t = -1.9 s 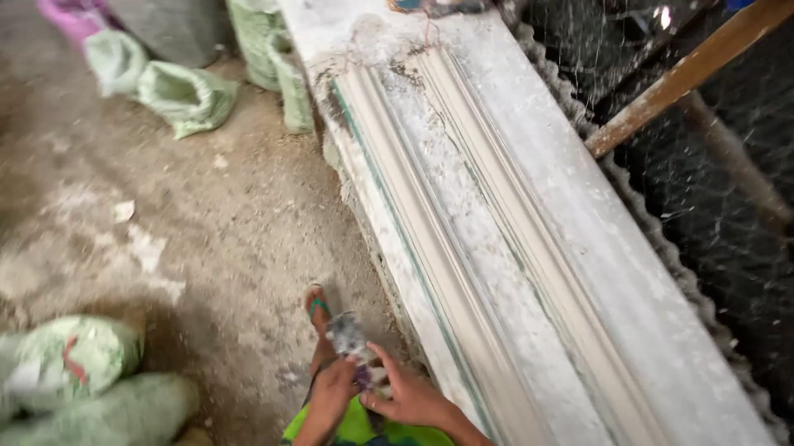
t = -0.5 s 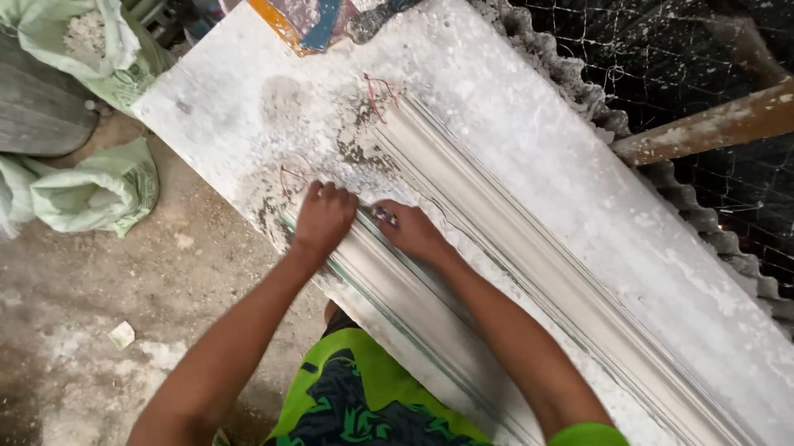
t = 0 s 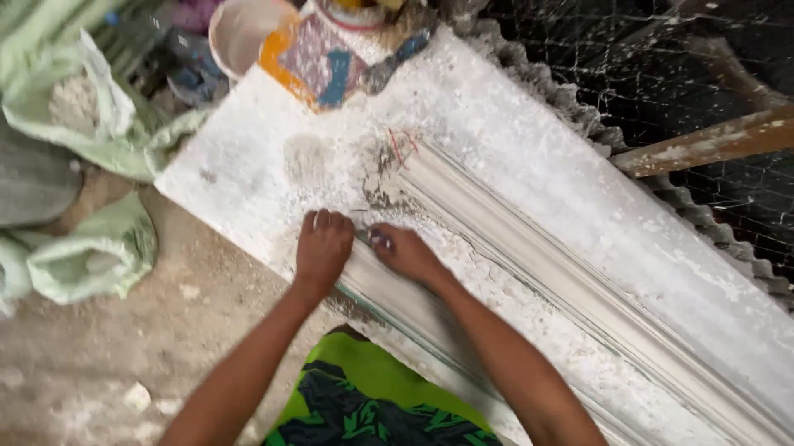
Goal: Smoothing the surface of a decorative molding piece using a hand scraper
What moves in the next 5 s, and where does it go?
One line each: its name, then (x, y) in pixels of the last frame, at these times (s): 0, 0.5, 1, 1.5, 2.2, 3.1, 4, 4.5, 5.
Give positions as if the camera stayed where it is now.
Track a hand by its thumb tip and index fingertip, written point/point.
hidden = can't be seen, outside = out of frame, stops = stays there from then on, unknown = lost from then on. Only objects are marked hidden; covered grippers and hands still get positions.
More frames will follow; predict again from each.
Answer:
purple-handled metal scraper: (365, 235) (461, 293) (508, 324) outside outside outside outside outside outside
left hand: (339, 230)/(342, 229) (461, 301)/(454, 290) (497, 314)/(503, 319) outside/(668, 445) outside outside outside outside outside
right hand: (372, 251)/(365, 235) (497, 398)/(533, 385) (565, 430)/outside (582, 442)/outside outside outside outside outside outside

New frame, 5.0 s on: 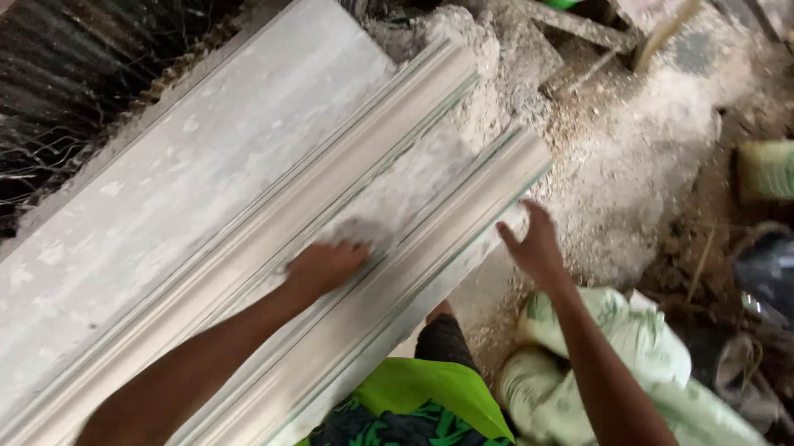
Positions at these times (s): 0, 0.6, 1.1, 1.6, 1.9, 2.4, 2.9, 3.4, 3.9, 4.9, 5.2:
purple-handled metal scraper: (357, 244) (403, 213) (470, 152) (469, 140) (375, 300) outside outside outside outside outside outside
left hand: (349, 262)/(358, 253) (389, 218)/(387, 213) (458, 161)/(466, 154) (481, 142)/(456, 134) (392, 319)/(386, 308) outside outside outside outside outside outside
right hand: (497, 225)/(524, 201) (506, 183)/(533, 146) (507, 185)/(535, 148) (504, 186)/(524, 155) (490, 177)/(490, 149) outside outside outside outside outside outside

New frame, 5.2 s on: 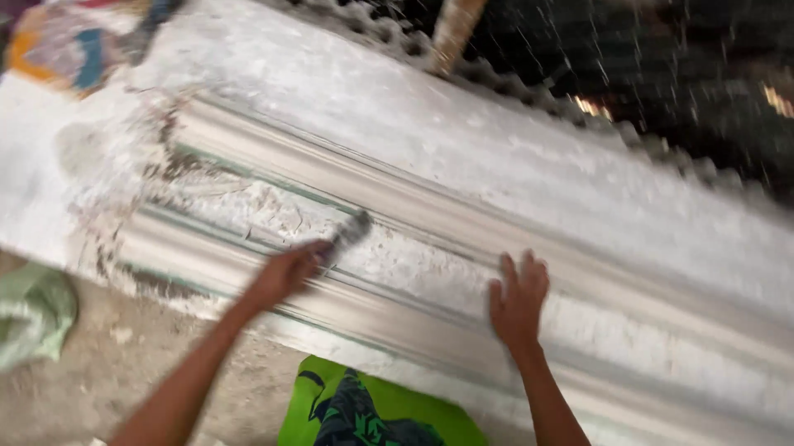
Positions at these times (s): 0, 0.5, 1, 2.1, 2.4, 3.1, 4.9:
purple-handled metal scraper: (342, 240) (521, 283) (516, 281) outside outside outside outside
left hand: (306, 251)/(320, 234) (486, 301)/(506, 296) (481, 294)/(498, 287) (789, 411)/outside outside outside outside
right hand: (496, 281)/(506, 256) (508, 386)/(535, 374) (516, 370)/(568, 383) outside outside outside outside

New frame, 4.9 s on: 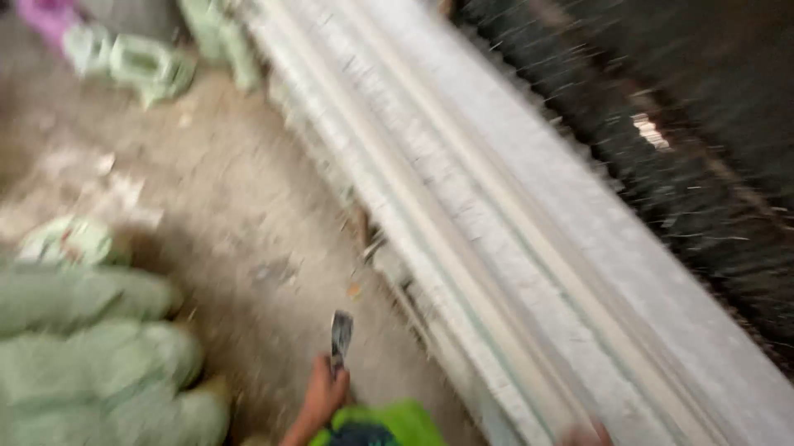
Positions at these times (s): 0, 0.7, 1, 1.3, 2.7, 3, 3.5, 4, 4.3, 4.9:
purple-handled metal scraper: (339, 344) (261, 260) (262, 155) (294, 63) outside outside outside (414, 41) (399, 22) (487, 143)
left hand: (345, 373)/(339, 365) (253, 252)/(258, 272) (262, 162)/(253, 178) (293, 64)/(298, 80) outside outside outside (405, 36)/(408, 42) (396, 22)/(405, 26) (479, 133)/(487, 140)
right hand: (557, 402)/(573, 395) (382, 213)/(386, 227) (309, 115)/(308, 123) (286, 76)/(300, 68) outside outside (390, 72)/(409, 72) (389, 73)/(409, 70) (390, 73)/(409, 77) (445, 166)/(462, 166)

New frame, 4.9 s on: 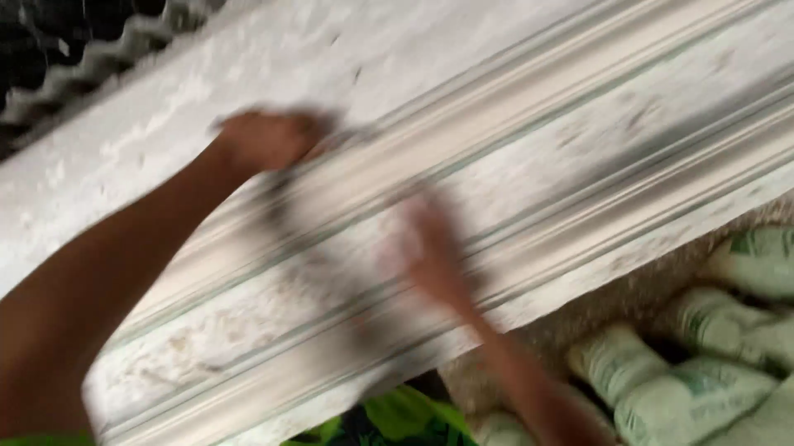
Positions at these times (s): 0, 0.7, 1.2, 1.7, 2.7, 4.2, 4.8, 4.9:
purple-handled metal scraper: (333, 135) outside outside outside outside (658, 357) (539, 435) outside
left hand: (317, 153)/(321, 131) outside outside outside outside (687, 375)/(671, 372) outside/(549, 434) outside
right hand: (406, 241)/(407, 208) (601, 149)/(630, 94) outside outside outside (736, 208)/(724, 206) (559, 354)/(552, 350) (525, 408)/(497, 396)

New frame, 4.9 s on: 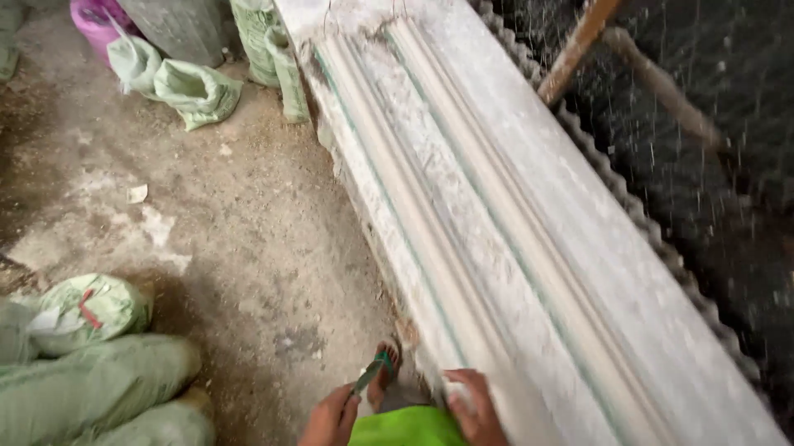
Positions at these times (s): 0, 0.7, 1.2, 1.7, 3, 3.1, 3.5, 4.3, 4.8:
purple-handled metal scraper: (366, 377) (388, 153) (387, 121) (355, 49) (391, 93) (406, 127) (367, 55) (413, 151) (418, 182)
left hand: (357, 401)/(361, 395) (374, 135)/(376, 136) (380, 139)/(376, 143) (343, 70)/(348, 71) (370, 83)/(382, 92) (380, 118)/(395, 124) (353, 42)/(359, 50) (398, 135)/(403, 144) (402, 170)/(407, 179)
right hand: (454, 401)/(446, 382) (388, 160)/(393, 155) (384, 119)/(390, 124) (353, 49)/(358, 58) (419, 226)/(443, 275) (418, 217)/(441, 266) (421, 215)/(439, 268) (420, 221)/(443, 275) (420, 229)/(443, 282)

